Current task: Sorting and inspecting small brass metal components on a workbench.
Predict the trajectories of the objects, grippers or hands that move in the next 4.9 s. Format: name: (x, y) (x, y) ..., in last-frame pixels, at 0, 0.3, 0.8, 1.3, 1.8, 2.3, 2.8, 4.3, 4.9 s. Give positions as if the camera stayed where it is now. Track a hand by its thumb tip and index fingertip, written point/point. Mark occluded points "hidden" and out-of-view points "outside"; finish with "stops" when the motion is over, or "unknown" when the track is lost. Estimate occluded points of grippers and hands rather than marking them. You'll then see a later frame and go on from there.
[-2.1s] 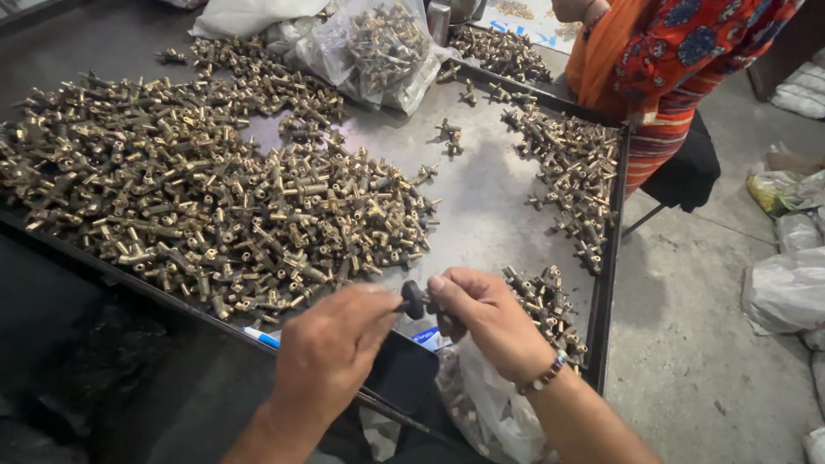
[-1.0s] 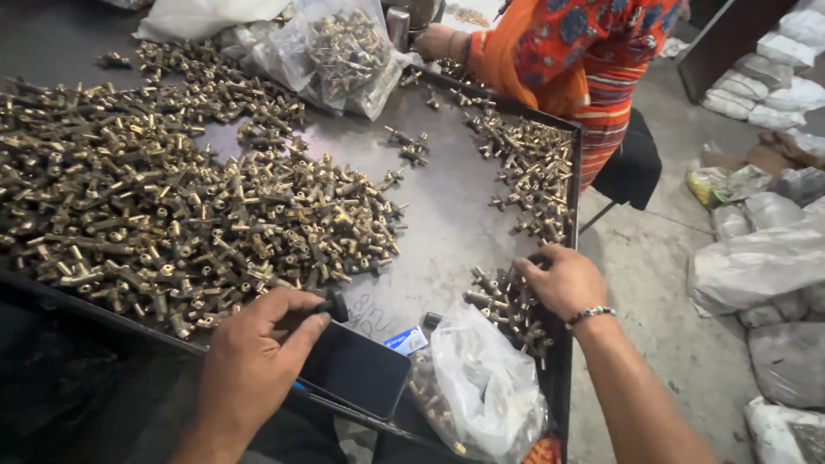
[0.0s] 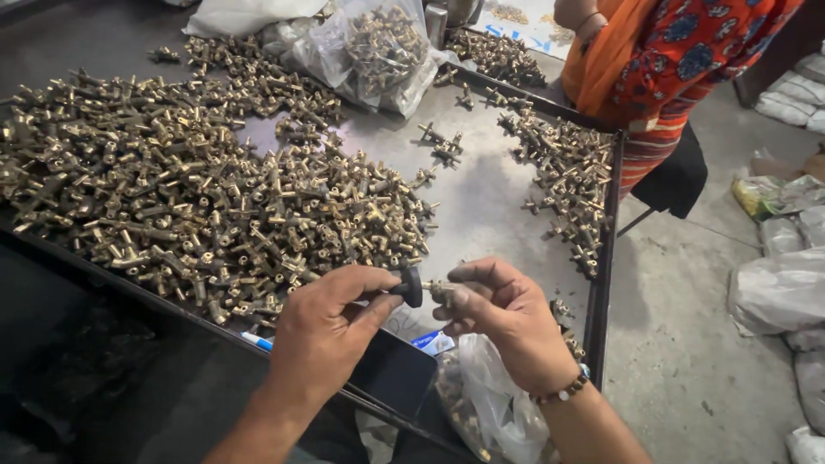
black plastic knob: (410, 286) (410, 301) (409, 313) (382, 290) (332, 282) (350, 291) (391, 291) (421, 314) (415, 314)
small brass valve: (442, 291) (434, 303) (434, 314) (403, 281) (392, 218) hidden hidden hidden hidden
small brass valve: hidden hidden hidden hidden hidden hidden (462, 261) (445, 314) (436, 315)
left hand: (397, 301)/(393, 282) (395, 313)/(396, 293) (396, 320)/(399, 304) (369, 304)/(362, 287) (322, 295)/(314, 287) (340, 302)/(334, 290) (376, 305)/(374, 284) (403, 329)/(404, 307) (393, 329)/(397, 310)
right hand: (464, 291)/(456, 277) (451, 317)/(450, 301) (444, 325)/(442, 307) (419, 278)/(412, 274) (414, 217)/(402, 201) (485, 266)/(488, 250) (474, 266)/(475, 256) (441, 327)/(432, 311) (443, 303)/(445, 334)

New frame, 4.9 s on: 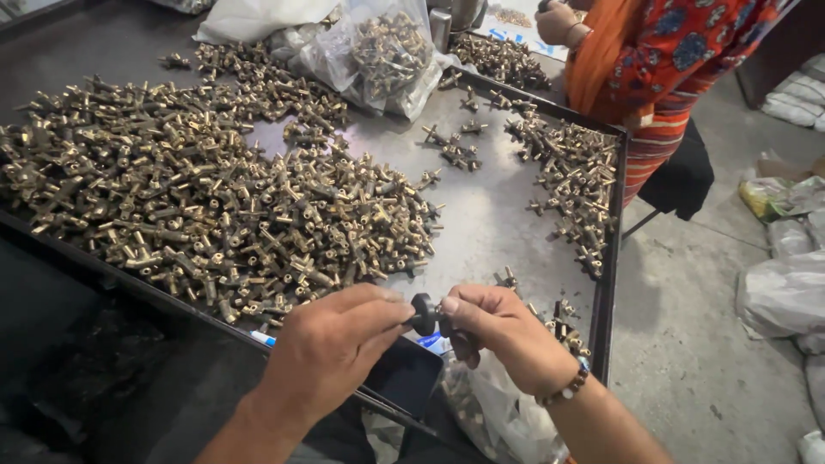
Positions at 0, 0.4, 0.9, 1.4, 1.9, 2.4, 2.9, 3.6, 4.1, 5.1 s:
black plastic knob: (423, 313) (357, 280) (381, 296) (403, 304) (436, 298) (431, 306) (364, 277) (403, 307) (444, 302) (448, 309)
small brass valve: (443, 316) (418, 194) hidden hidden hidden hidden hidden hidden hidden hidden
small brass valve: hidden hidden hidden (511, 290) (465, 303) (455, 306) (453, 215) hidden hidden hidden
small brass valve: hidden hidden hidden hidden hidden hidden hidden (542, 316) (533, 275) (475, 309)
left hand: (402, 327)/(405, 309) (346, 295)/(339, 278) (368, 305)/(363, 289) (389, 316)/(385, 297) (421, 312)/(421, 290) (415, 310)/(423, 299) (350, 295)/(345, 277) (389, 319)/(386, 297) (429, 314)/(425, 295) (435, 319)/(437, 303)
right hand: (450, 304)/(453, 334) (442, 212)/(425, 190) (501, 278)/(527, 275) (523, 295)/(526, 284) (483, 314)/(472, 299) (474, 320)/(470, 298) (486, 230)/(470, 220) (548, 331)/(558, 310) (552, 279)/(540, 268) (475, 324)/(470, 306)

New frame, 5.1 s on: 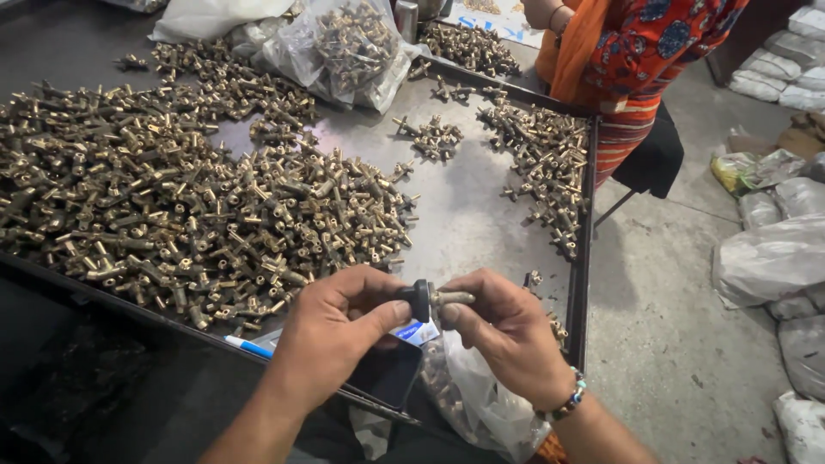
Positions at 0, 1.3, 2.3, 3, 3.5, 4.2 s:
black plastic knob: (419, 300) (383, 296) (415, 293) (407, 295) (411, 306) (408, 305)
small brass valve: hidden (473, 274) (445, 291) (437, 294) (434, 309) (431, 306)
left hand: (406, 311)/(408, 295) (370, 307)/(367, 289) (400, 308)/(399, 287) (389, 309)/(389, 286) (395, 313)/(396, 297) (394, 321)/(390, 304)
right hand: (447, 313)/(442, 296) (475, 281)/(476, 268) (454, 288)/(443, 284) (446, 302)/(443, 286) (440, 306)/(434, 303) (442, 295)/(433, 299)

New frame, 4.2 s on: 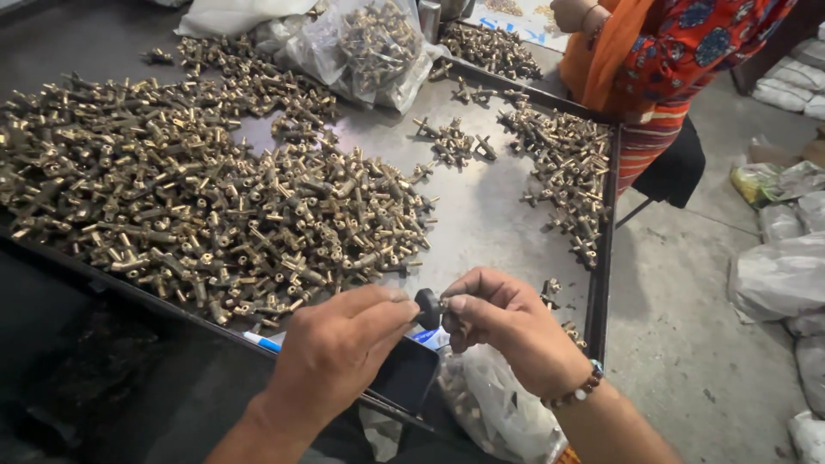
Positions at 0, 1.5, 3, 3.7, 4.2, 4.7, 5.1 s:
black plastic knob: (427, 309) (448, 282) (360, 276) (398, 295) (433, 290) (434, 296) (415, 316)
small brass valve: hidden hidden hidden (515, 275) (468, 282) (462, 291) (436, 310)
left hand: (412, 325)/(409, 308) (431, 297)/(431, 272) (346, 293)/(339, 274) (386, 306)/(380, 289) (417, 302)/(418, 283) (423, 314)/(417, 290) (401, 316)/(405, 311)
right hand: (458, 300)/(448, 303) (496, 291)/(481, 282) (456, 213)/(450, 177) (525, 286)/(528, 271) (487, 285)/(478, 266) (480, 291)/(470, 277) (454, 324)/(451, 310)

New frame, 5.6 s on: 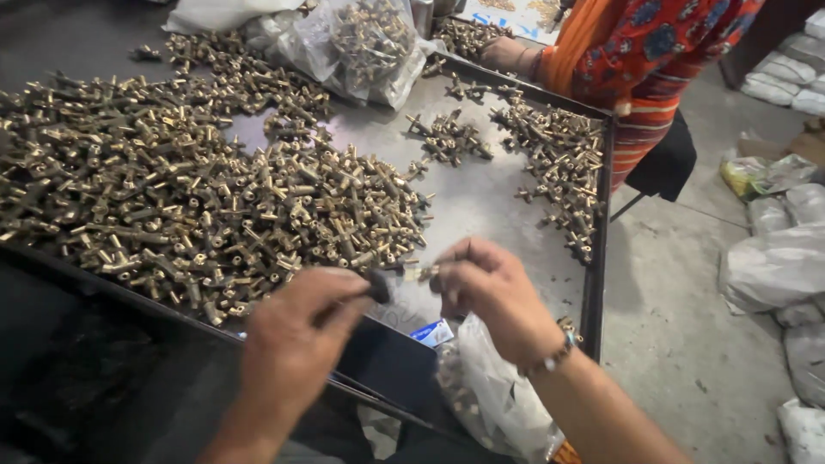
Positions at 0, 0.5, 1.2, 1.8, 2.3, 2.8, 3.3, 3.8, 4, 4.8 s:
black plastic knob: (378, 285) (364, 289) (383, 294) (373, 300) (382, 305) (386, 294) (404, 284) (418, 296) (420, 300) (422, 313)
bunch of brass valves: (565, 164) (565, 164) (565, 164) (565, 154) (540, 192) (506, 242) (588, 280) stops
small brass valve: hidden hidden hidden hidden hidden hidden (439, 282) (441, 298) (442, 305) (440, 314)
left hand: (368, 302)/(359, 283) (351, 302)/(345, 289) (371, 307)/(365, 293) (362, 311)/(353, 299) (374, 318)/(363, 298) (374, 305)/(368, 290) (392, 301)/(386, 282) (404, 309)/(399, 288) (404, 313)/(402, 292) (403, 323)/(405, 308)
right hand: (443, 276)/(437, 276) (486, 305)/(490, 283) (514, 335)/(534, 310) (552, 161)/(585, 123) (521, 197)/(524, 171) (476, 297)/(481, 273) (454, 292)/(457, 280) (453, 306)/(442, 297) (447, 315)/(434, 304) (449, 310)/(442, 323)

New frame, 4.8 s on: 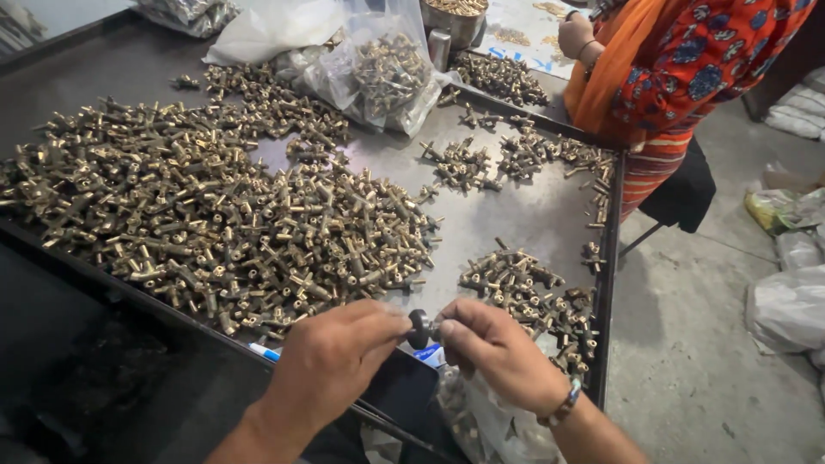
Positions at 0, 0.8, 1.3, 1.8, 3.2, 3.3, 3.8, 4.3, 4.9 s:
black plastic knob: (418, 329) (383, 311) (422, 301) (432, 291) (428, 307) (422, 311) (424, 326) (375, 308) (368, 319)
small brass valve: hidden (473, 275) (466, 271) (457, 292) (457, 291) (446, 293) (434, 292) (466, 256) hidden
left hand: (399, 338)/(402, 323) (371, 323)/(368, 305) (407, 316)/(404, 297) (418, 307)/(417, 283) (422, 329)/(412, 314) (417, 325)/(414, 320) (426, 347)/(415, 349) (368, 325)/(353, 318) (357, 330)/(352, 315)
right hand: (446, 328)/(440, 341) (472, 282)/(470, 269) (477, 272)/(478, 266) (474, 292)/(465, 284) (450, 306)/(454, 290) (441, 309)/(448, 293) (436, 307)/(438, 298) (481, 244)/(467, 247) (426, 311)/(427, 301)

